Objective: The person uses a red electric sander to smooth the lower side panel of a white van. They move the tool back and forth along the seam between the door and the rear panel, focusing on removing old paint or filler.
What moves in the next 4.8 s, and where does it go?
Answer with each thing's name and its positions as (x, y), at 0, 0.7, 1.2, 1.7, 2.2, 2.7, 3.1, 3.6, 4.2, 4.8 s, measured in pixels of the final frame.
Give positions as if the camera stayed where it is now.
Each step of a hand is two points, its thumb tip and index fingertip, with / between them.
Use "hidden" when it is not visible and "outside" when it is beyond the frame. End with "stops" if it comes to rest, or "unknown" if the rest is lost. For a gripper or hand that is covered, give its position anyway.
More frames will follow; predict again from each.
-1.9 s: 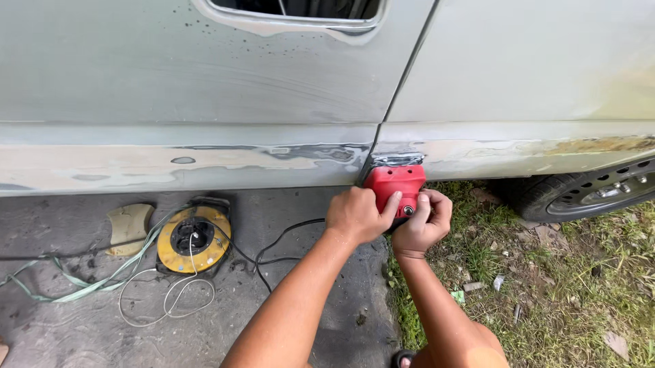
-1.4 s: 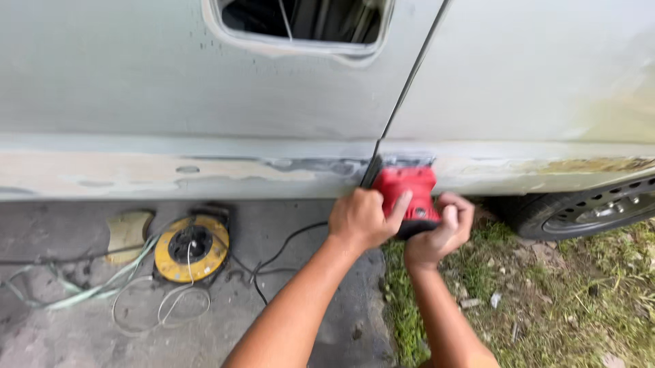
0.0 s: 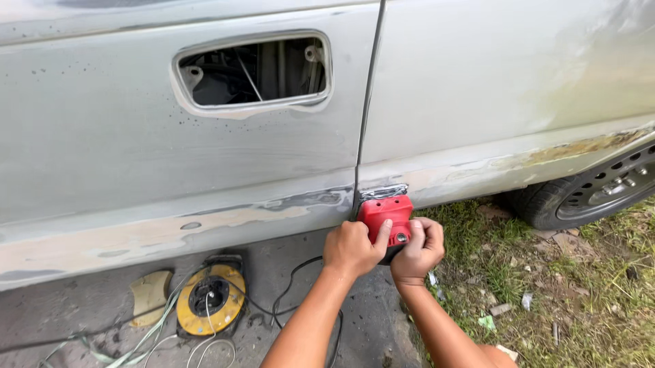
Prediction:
left hand: (390, 226)/(366, 248) (392, 229)/(369, 250) (393, 218)/(370, 245) (387, 226)/(367, 249) (389, 223)/(366, 248) (390, 214)/(368, 244) (387, 221)/(365, 251) (387, 214)/(363, 246) (403, 239)/(368, 255) (400, 235)/(364, 254)
right hand: (418, 224)/(412, 228) (418, 226)/(414, 229) (432, 221)/(423, 220) (420, 228)/(413, 229) (424, 222)/(414, 223) (432, 225)/(424, 223) (419, 228)/(413, 228) (419, 218)/(411, 221) (419, 223)/(413, 226) (422, 225)/(413, 223)

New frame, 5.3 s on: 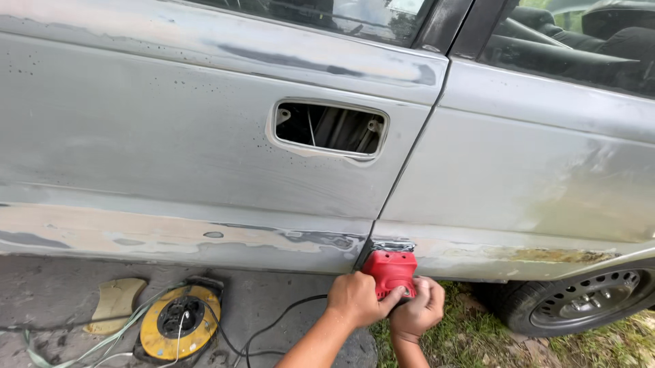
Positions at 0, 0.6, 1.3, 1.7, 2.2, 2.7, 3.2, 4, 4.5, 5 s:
left hand: (403, 289)/(367, 301) (397, 297)/(363, 306) (398, 289)/(366, 303) (397, 288)/(363, 302) (389, 291)/(359, 301) (392, 291)/(363, 300) (399, 290)/(371, 299) (411, 285)/(377, 295) (409, 287)/(380, 303) (404, 285)/(377, 303)
right hand: (425, 284)/(415, 282) (418, 288)/(410, 288) (424, 282)/(417, 291) (422, 283)/(413, 291) (412, 280)/(409, 302) (416, 282)/(414, 305) (427, 284)/(420, 303) (429, 284)/(420, 294) (424, 285)/(418, 296) (429, 283)/(420, 293)

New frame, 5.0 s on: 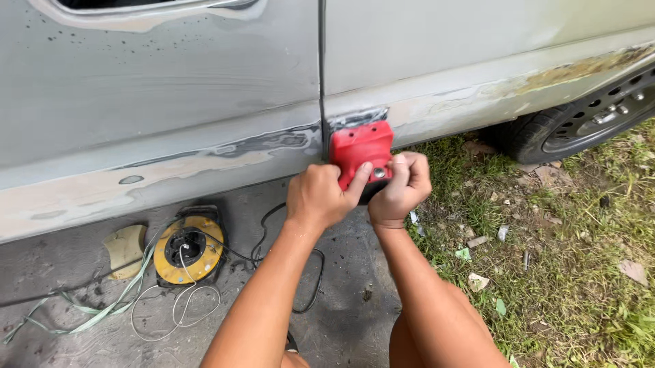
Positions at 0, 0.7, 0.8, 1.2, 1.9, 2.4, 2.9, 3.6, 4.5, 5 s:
right hand: (400, 155)/(390, 171) (406, 158)/(395, 173) (395, 161)/(391, 175) (389, 163)/(384, 180) (391, 159)/(385, 172) (415, 158)/(398, 158) (398, 162)/(389, 168) (402, 161)/(390, 164) (404, 174)/(383, 170) (421, 171)/(392, 165)

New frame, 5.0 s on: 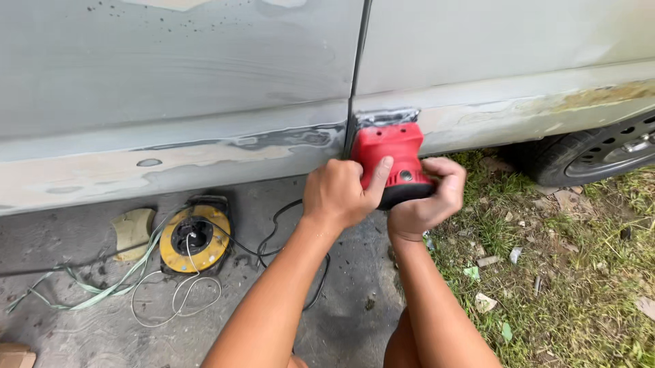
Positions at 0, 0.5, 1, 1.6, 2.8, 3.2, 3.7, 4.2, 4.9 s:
red electric sander: (390, 153) (388, 150) (386, 150) (387, 156) (386, 155) (381, 166) (384, 153) (384, 160) (387, 145)
left hand: (388, 165)/(357, 198) (387, 164)/(358, 192) (383, 161)/(356, 195) (382, 166)/(358, 195) (384, 169)/(357, 192) (379, 177)/(357, 196) (381, 168)/(356, 192) (384, 169)/(355, 193) (387, 151)/(357, 190)
right hand: (453, 181)/(421, 171) (432, 178)/(413, 171) (447, 180)/(419, 171) (447, 177)/(419, 174) (442, 173)/(415, 172) (425, 176)/(406, 181) (438, 177)/(412, 177) (431, 170)/(410, 175) (454, 168)/(424, 170)

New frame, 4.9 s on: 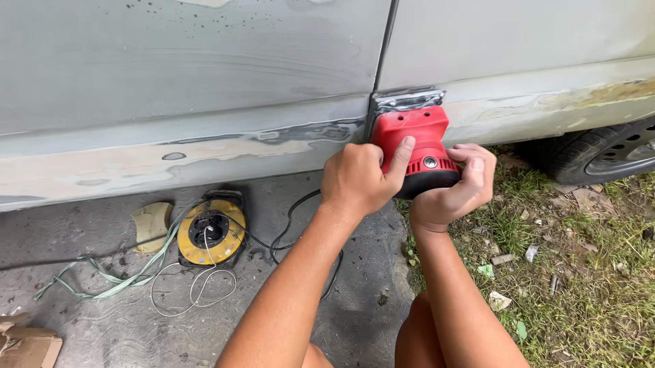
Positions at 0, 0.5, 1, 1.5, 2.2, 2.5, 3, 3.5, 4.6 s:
red electric sander: (410, 139) (409, 152) (408, 149) (403, 160) (406, 146) (415, 142) (412, 145) (411, 159) (418, 148)
left hand: (411, 145)/(379, 184) (405, 155)/(379, 187) (405, 154)/(376, 191) (402, 163)/(372, 195) (427, 214)/(373, 200) (424, 173)/(383, 199) (401, 163)/(381, 190) (403, 174)/(381, 196) (402, 167)/(387, 190)
right hand: (478, 162)/(447, 164) (458, 167)/(434, 168) (467, 174)/(441, 172) (445, 171)/(428, 173) (469, 145)/(440, 157) (472, 146)/(442, 164) (461, 157)/(439, 168) (451, 171)/(434, 183) (461, 162)/(443, 176)

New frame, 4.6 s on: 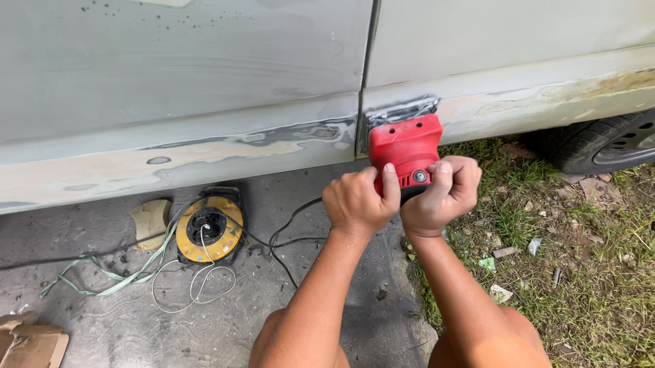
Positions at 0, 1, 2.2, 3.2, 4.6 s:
red electric sander: (405, 148) (401, 148) (401, 145) (404, 149) (395, 156)
right hand: (450, 163)/(432, 178) (449, 162)/(429, 178) (449, 165)/(429, 176) (422, 169)/(431, 169) (411, 174)/(420, 183)

